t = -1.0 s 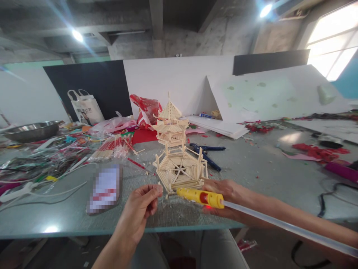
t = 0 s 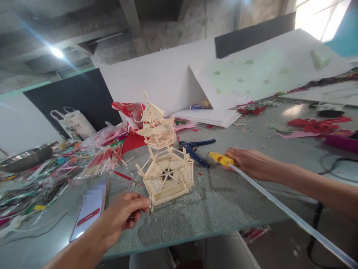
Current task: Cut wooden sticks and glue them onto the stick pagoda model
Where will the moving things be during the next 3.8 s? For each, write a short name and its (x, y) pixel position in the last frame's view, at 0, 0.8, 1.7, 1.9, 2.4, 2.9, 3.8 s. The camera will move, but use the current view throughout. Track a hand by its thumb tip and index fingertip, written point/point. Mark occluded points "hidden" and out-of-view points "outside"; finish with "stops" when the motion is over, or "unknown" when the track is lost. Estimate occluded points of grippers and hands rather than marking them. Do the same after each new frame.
left hand: (153, 200)/(148, 208) (156, 198)/(151, 203) (150, 203)/(146, 199) (155, 204)/(150, 199) (154, 201)/(150, 196) (152, 203)/(149, 194) (153, 202)/(152, 192)
right hand: (225, 165)/(230, 164) (229, 167)/(226, 164) (231, 168)/(226, 164) (232, 168)/(228, 165) (231, 168)/(226, 165) (228, 170)/(222, 160) (232, 201)/(216, 180)

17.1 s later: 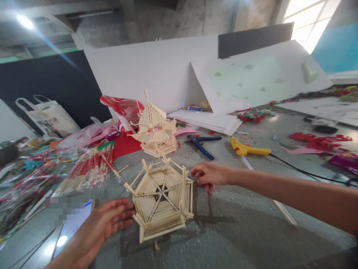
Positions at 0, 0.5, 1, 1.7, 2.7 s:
left hand: (131, 206)/(131, 202) (123, 220)/(124, 211) outside outside (110, 177)/(111, 180)
right hand: (200, 183)/(191, 179) (212, 182)/(216, 188) (212, 231)/(202, 202) outside (176, 262)/(169, 259)

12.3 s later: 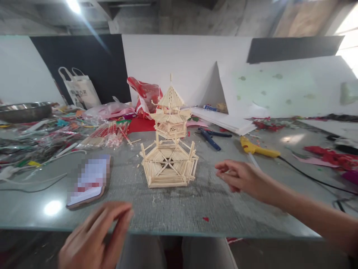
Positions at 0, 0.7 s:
left hand: (127, 212)/(130, 201) (139, 179)/(145, 169)
right hand: (218, 177)/(215, 172) (203, 161)/(194, 155)

